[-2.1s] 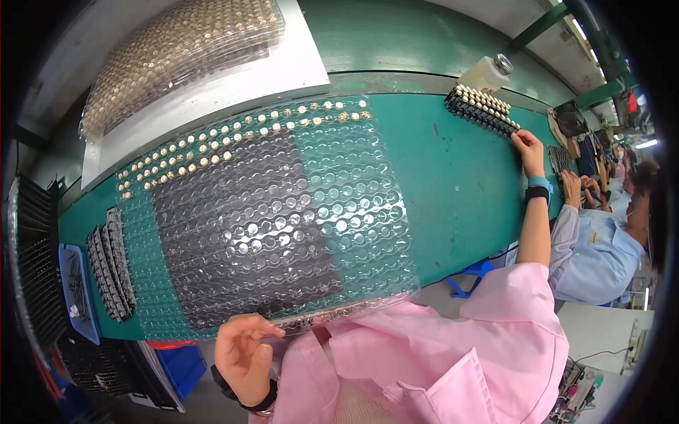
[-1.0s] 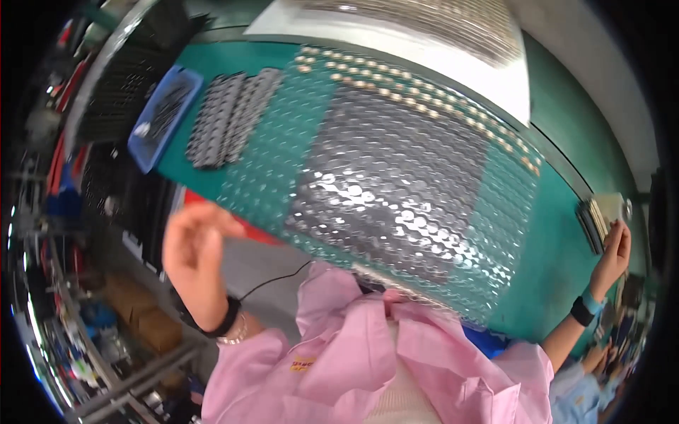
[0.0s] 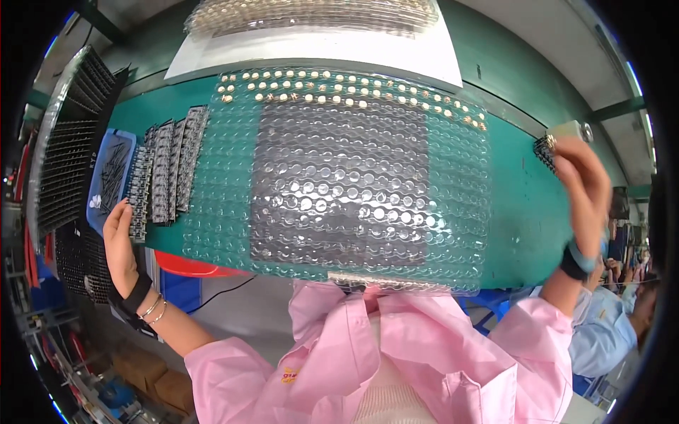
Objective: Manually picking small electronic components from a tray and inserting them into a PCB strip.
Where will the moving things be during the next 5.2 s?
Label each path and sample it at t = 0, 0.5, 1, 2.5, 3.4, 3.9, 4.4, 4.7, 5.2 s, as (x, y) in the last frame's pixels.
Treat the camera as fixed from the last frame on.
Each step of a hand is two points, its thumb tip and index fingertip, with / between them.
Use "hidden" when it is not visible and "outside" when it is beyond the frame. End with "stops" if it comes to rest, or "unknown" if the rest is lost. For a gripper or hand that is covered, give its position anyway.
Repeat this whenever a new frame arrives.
black PCB strip: (139, 191) (216, 227) (291, 208) (394, 278) (384, 261) (381, 259) (380, 253) stops
small round gold component: hidden (367, 101) (383, 103) (387, 203) (410, 178) (397, 175) stops
left hand: (129, 204)/(127, 193) (225, 268)/(203, 226) (313, 264)/(279, 224) (380, 265)/(381, 222) (385, 261)/(369, 212) (381, 250)/(366, 210) (382, 251)/(362, 210) (382, 250)/(363, 209) (386, 246)/(366, 209)
right hand: (562, 160)/(556, 148) (384, 100)/(372, 98) (390, 107)/(392, 101) (400, 192)/(387, 181) (412, 193)/(411, 166) (411, 189)/(406, 164) (410, 180)/(407, 154) (408, 182)/(416, 174) (410, 177)/(426, 171)

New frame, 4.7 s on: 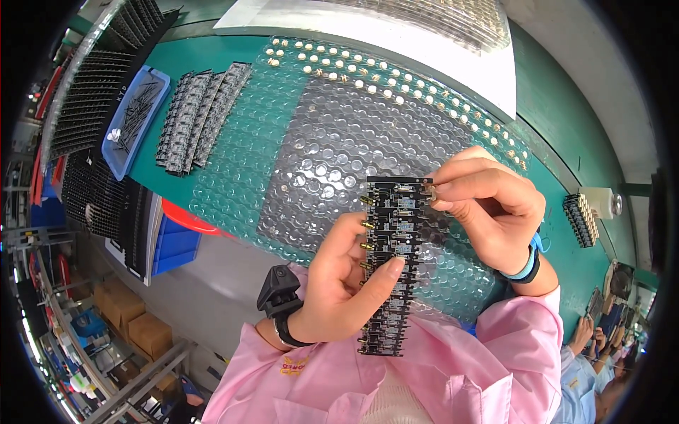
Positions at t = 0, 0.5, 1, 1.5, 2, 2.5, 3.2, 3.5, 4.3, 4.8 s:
black PCB strip: (393, 267) (392, 261) (386, 278) (357, 277) (348, 273) (355, 272) (366, 270) (369, 270) (372, 268) (364, 273)
small round gold component: (432, 194) (429, 192) (435, 214) (404, 209) (386, 197) (391, 190) (400, 190) (403, 190) (407, 192) (399, 191)
small round gold component: hidden hidden hidden (400, 98) (410, 119) (409, 209) (407, 211) (404, 213) (405, 216) (397, 216)
left hand: (395, 264)/(386, 217) (399, 261)/(389, 218) (393, 267)/(396, 221) (361, 266)/(367, 225) (354, 253)/(353, 215) (361, 255)/(359, 218) (370, 260)/(369, 219) (374, 263)/(372, 219) (379, 265)/(379, 220) (368, 260)/(371, 223)
right hand: (440, 202)/(451, 197) (443, 198)/(461, 197) (437, 205)/(452, 168) (421, 101)/(410, 97) (421, 127)/(419, 120) (407, 224)/(415, 197) (412, 208)/(404, 201) (409, 216)/(407, 201) (406, 219)/(417, 205) (401, 188)/(411, 177)

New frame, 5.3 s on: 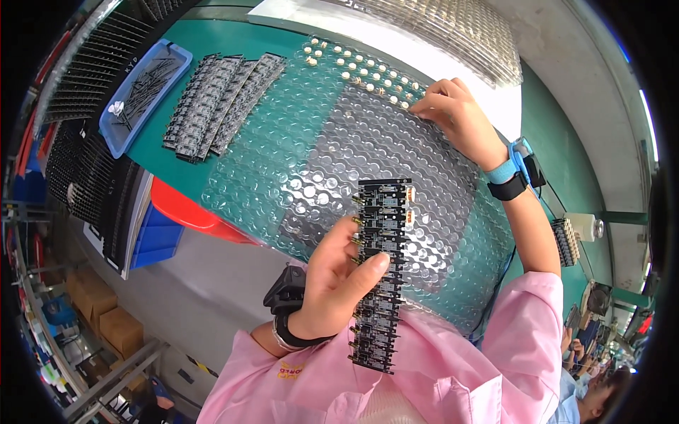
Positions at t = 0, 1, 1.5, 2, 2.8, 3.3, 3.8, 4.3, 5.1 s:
black PCB strip: (380, 273) (393, 266) (393, 265) (396, 265) (373, 264) (376, 263) (378, 264) (386, 264) (389, 265)
small round gold component: (412, 195) (420, 190) (420, 190) (423, 190) (395, 181) (399, 179) (399, 179) (406, 180) (413, 183)
small round gold component: (411, 217) (420, 211) (421, 210) (424, 211) (397, 204) (400, 201) (402, 201) (409, 202) (414, 205)
small round gold component: (412, 109) (424, 229) (424, 230) (424, 231) (399, 226) (402, 223) (404, 223) (411, 224) (415, 226)
small round gold component: hidden hidden hidden hidden (401, 100) (444, 169) (442, 200) (416, 236) (418, 247)
left hand: (385, 259)/(384, 227) (393, 255)/(391, 215) (394, 255)/(395, 215) (399, 253)/(394, 214) (376, 251)/(376, 214) (381, 246)/(380, 214) (382, 244)/(380, 213) (389, 247)/(387, 209) (393, 249)/(389, 209)
right hand: (429, 111)/(423, 107) (426, 240)/(430, 221) (424, 248)/(435, 230) (422, 249)/(437, 229) (416, 100)/(409, 94) (452, 160)/(440, 166) (453, 186)/(440, 193) (428, 233)/(425, 225) (428, 245)/(430, 230)

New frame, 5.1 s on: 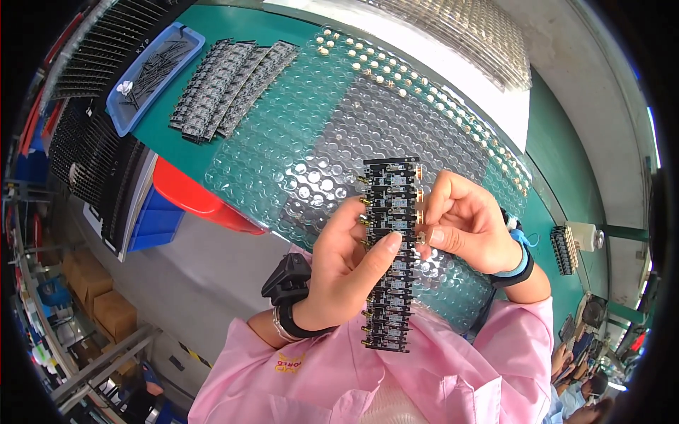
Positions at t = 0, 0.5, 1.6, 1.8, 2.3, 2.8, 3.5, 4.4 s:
black PCB strip: (390, 254) (393, 253) (371, 246) (377, 247) (383, 250) (386, 251) (369, 248) (356, 236)
small round gold component: (419, 173) (421, 174) (390, 161) (395, 161) (402, 162) (412, 165) (391, 160) (365, 146)
small round gold component: (419, 195) (421, 196) (393, 182) (398, 182) (405, 184) (414, 187) (394, 183) (370, 168)
small round gold component: (419, 216) (421, 217) (395, 205) (400, 205) (407, 207) (415, 210) (396, 206) (374, 192)
small round gold component: (421, 237) (419, 238) (397, 227) (402, 226) (409, 229) (415, 232) (398, 228) (378, 215)
small round gold component: hidden hidden (432, 162) (438, 206) (413, 251) (414, 254) (399, 251) (382, 238)
left hand: (395, 238)/(394, 198) (399, 239)/(397, 200) (374, 226)/(370, 192) (379, 225)/(375, 193) (383, 227)/(386, 202) (389, 234)/(388, 202) (374, 226)/(372, 199) (355, 215)/(353, 188)
right hand: (432, 236)/(433, 221) (428, 235)/(432, 221) (435, 173)/(435, 157) (437, 218)/(442, 198) (415, 265)/(426, 246) (418, 267)/(428, 251) (438, 218)/(440, 204) (424, 142)/(422, 129)

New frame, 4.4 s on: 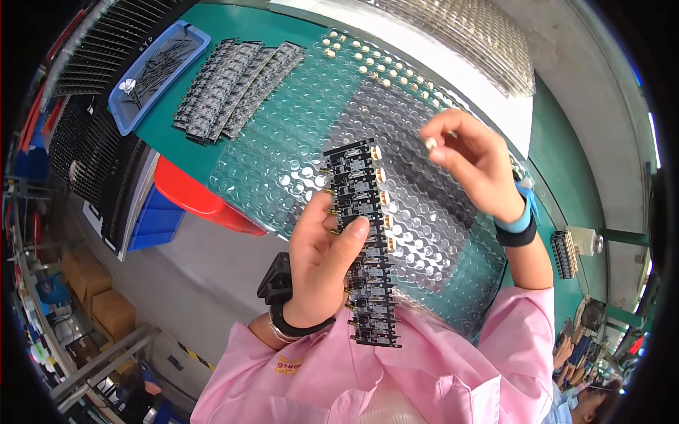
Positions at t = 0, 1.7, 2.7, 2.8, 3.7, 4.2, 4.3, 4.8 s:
black PCB strip: (365, 242) (393, 242) hidden hidden (380, 231) (375, 225) (374, 225) (367, 220)
small round gold component: (376, 153) (411, 149) hidden hidden (378, 135) (370, 131) (368, 131) (359, 129)
small round gold component: (380, 175) (415, 173) hidden hidden (385, 157) (380, 154) (377, 154) (368, 151)
small round gold component: (384, 198) (418, 197) hidden hidden (393, 180) (388, 177) (386, 177) (376, 173)
small round gold component: (387, 222) (421, 221) hidden hidden (400, 203) (396, 199) (393, 199) (384, 195)
small round gold component: (390, 244) (423, 244) hidden hidden (407, 226) (402, 222) (399, 220) (392, 217)
small round gold component: (431, 144) (424, 264) hidden hidden (412, 247) (408, 243) (406, 242) (398, 238)
small round gold component: hidden hidden (399, 85) (403, 115) (419, 268) (416, 263) (415, 261) (405, 258)
left hand: (365, 221)/(363, 194) (396, 222)/(388, 186) unknown
right hand: (432, 149)/(430, 136) (427, 281)/(434, 257) (408, 92)/(406, 87) (413, 119)/(412, 113) (422, 280)/(429, 261) (420, 276)/(426, 257) (418, 273)/(425, 257) (419, 251)/(424, 236)

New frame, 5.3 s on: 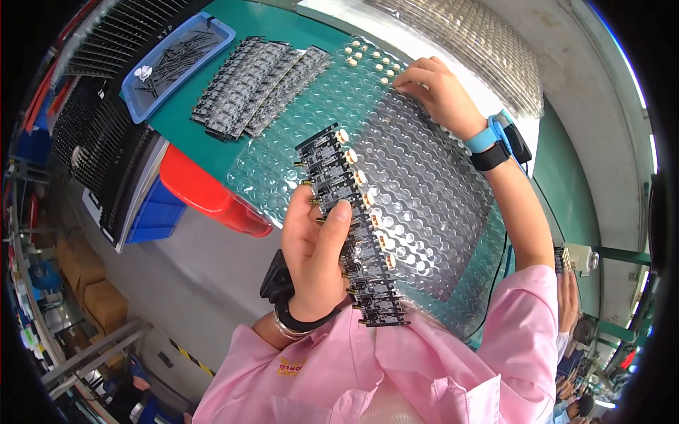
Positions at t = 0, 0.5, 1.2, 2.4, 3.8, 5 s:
black PCB strip: (353, 226) (357, 219) (373, 220) (351, 215) (347, 206) (342, 219)
small round gold component: (342, 136) (337, 127) (356, 125) (319, 127) (306, 114) (304, 130)
small round gold component: (350, 156) (347, 146) (366, 144) (331, 143) (320, 130) (317, 146)
small round gold component: (360, 177) (357, 164) (375, 164) (344, 161) (334, 147) (329, 163)
small round gold component: (368, 198) (367, 185) (384, 185) (356, 179) (348, 166) (343, 180)
small round gold component: (376, 219) (376, 206) (393, 207) (367, 199) (362, 185) (355, 198)
small round gold component: (383, 240) (384, 227) (400, 227) (377, 218) (375, 203) (367, 215)
small round gold component: (390, 260) (392, 247) (408, 247) (388, 237) (387, 222) (379, 232)
small round gold component: (393, 85) (433, 228) (428, 247) (398, 255) (398, 241) (390, 249)
small round gold component: hidden hidden hidden hidden (416, 252) (399, 265)
left hand: (336, 204)/(338, 189) (341, 194)/(331, 173) (359, 191)/(352, 179) (332, 190)/(324, 173) (323, 180)/(320, 168) (322, 193)/(317, 177)
right hand: (404, 84)/(400, 78) (442, 221)/(434, 217) (440, 243)/(430, 242) (432, 146)/(431, 147) (417, 254)/(416, 253) (399, 106)/(398, 87)

